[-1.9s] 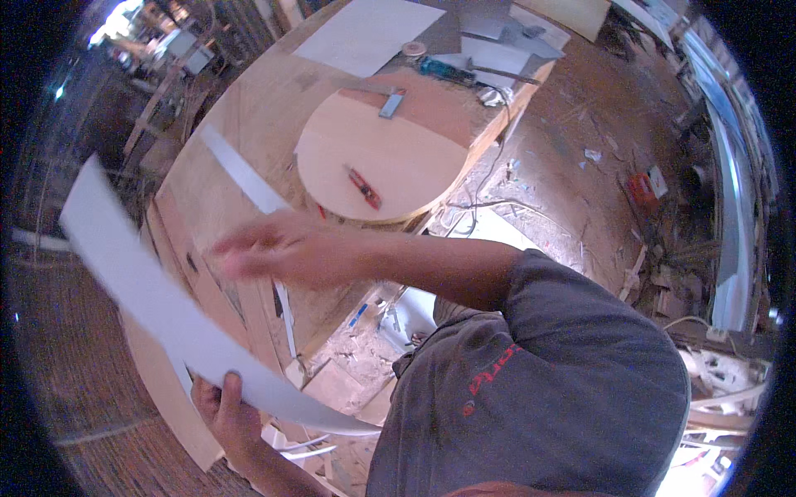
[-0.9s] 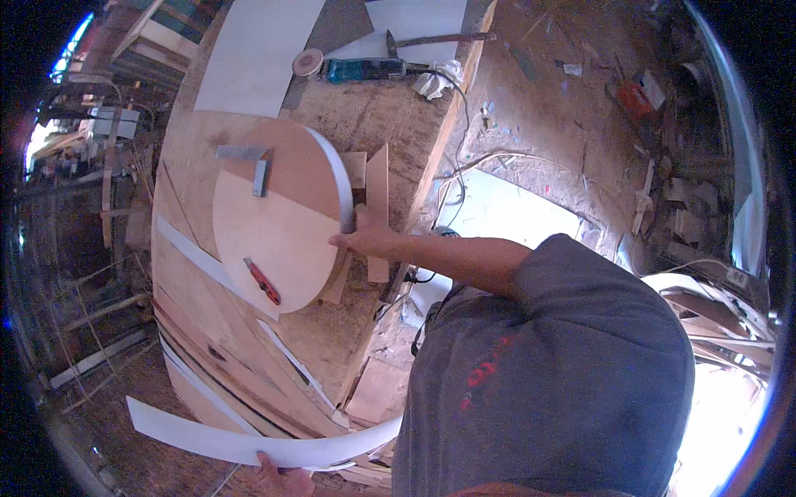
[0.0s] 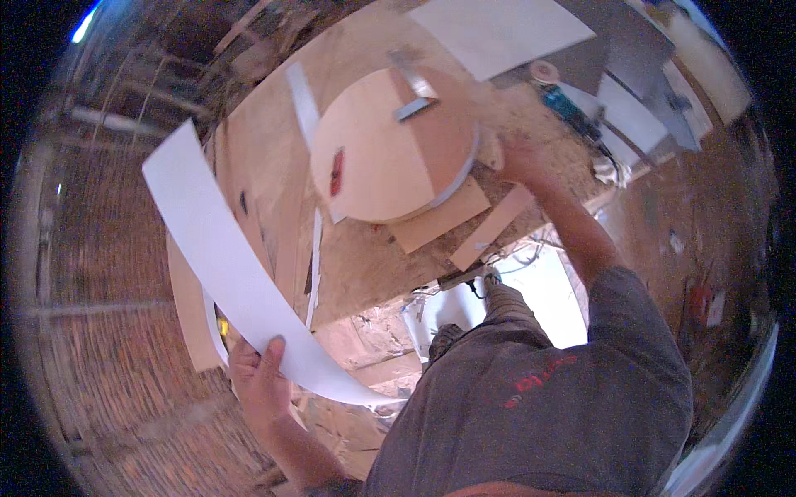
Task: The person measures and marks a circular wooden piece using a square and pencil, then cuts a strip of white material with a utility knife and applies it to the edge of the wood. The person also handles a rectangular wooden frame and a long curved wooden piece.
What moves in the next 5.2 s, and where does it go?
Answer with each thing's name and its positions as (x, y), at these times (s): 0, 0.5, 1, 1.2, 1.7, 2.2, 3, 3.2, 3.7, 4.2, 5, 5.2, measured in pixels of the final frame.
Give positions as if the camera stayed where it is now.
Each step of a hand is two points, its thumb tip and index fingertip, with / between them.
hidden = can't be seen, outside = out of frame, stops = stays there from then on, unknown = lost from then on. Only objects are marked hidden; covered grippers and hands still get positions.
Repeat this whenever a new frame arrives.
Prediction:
wide white laminate strip: (255, 304) (210, 472) (209, 423) (262, 385) (361, 360) (332, 325) (419, 346) (431, 343) (429, 345) (412, 323) (414, 336) (422, 335)
wooden sanding block: (491, 152) (550, 118) (408, 248) (330, 319) (379, 368) (385, 419) (454, 334) (425, 326) (380, 314) (435, 312) (434, 311) (424, 337)
left hand: (276, 340)/(265, 319) (105, 458)/(100, 444) (194, 436)/(175, 408) (265, 416)/(245, 388) (369, 417)/(360, 397) (317, 375)/(305, 351) (411, 314)/(402, 306) (415, 312)/(413, 307) (415, 308)/(414, 304) (409, 295)/(404, 290) (401, 304)/(398, 297) (409, 303)/(408, 296)
right hand: (508, 175)/(510, 141) (562, 151)/(568, 119) (445, 265)/(412, 225) (395, 342)/(349, 276) (424, 408)/(361, 333) (443, 460)/(364, 374) (508, 345)/(455, 280) (489, 335)/(442, 275) (460, 326)/(416, 261) (487, 322)/(442, 264) (501, 318)/(451, 261) (493, 337)/(444, 276)

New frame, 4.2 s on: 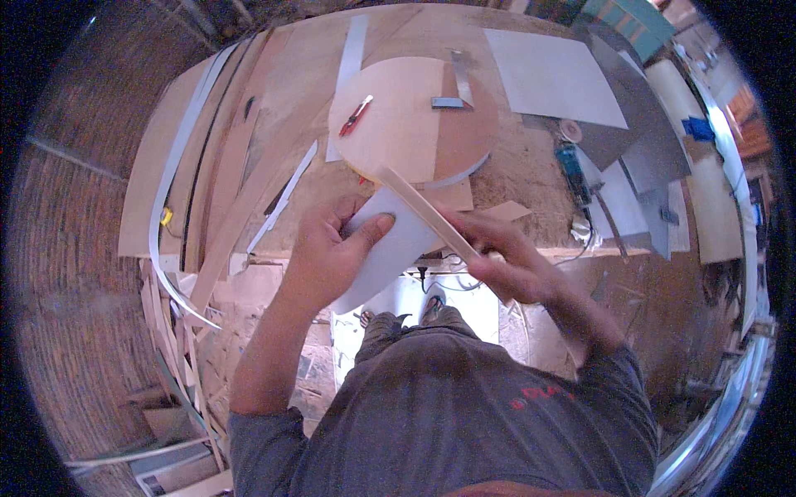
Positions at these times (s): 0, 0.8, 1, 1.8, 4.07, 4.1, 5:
wide white laminate strip: (383, 258) (382, 271) (387, 274) (398, 276) (298, 303) (293, 303) (203, 347)
wooden sanding block: (442, 227) (440, 215) (427, 229) (452, 249) (539, 184) stops
left hand: (395, 228)/(387, 226) (387, 231)/(380, 229) (392, 235)/(387, 234) (405, 241)/(400, 238) (231, 240)/(231, 229) (227, 242)/(227, 230) (175, 306)/(182, 297)
right hand: (468, 269)/(437, 212) (484, 268)/(448, 211) (471, 283)/(440, 219) (478, 300)/(451, 236) (390, 266)/(395, 250) (378, 279)/(382, 260) (461, 222)/(458, 209)

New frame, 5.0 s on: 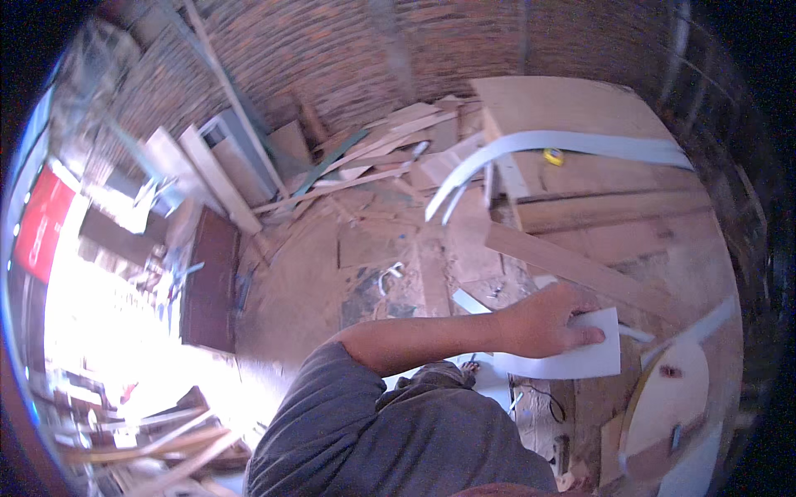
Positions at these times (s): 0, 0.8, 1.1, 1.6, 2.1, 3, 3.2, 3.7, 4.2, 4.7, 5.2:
wide white laminate strip: (535, 365) (572, 361) (589, 366) (605, 364) (621, 359) (596, 344) (597, 348) (622, 436) outside outside outside
round wooden disc: (665, 410) (665, 410) (665, 410) (662, 408) (663, 409) (643, 439) (639, 440) (631, 452) stops
left hand: (593, 340)/(585, 325) (594, 329)/(584, 321) (637, 313)/(628, 303) (654, 310)/(649, 300) (665, 316)/(657, 313) (647, 305)/(642, 303) (650, 314)/(645, 312) (688, 413)/(683, 401) (637, 485)/(646, 470) (528, 448)/(530, 447) (529, 402)/(522, 399)
right hand: (582, 463)/(591, 457) (550, 486)/(557, 489) (565, 463)/(566, 463) (628, 396)/(614, 387) (631, 392)/(616, 387) (599, 439)/(592, 439) (586, 458)/(577, 454) (596, 451)/(615, 445) outside unknown

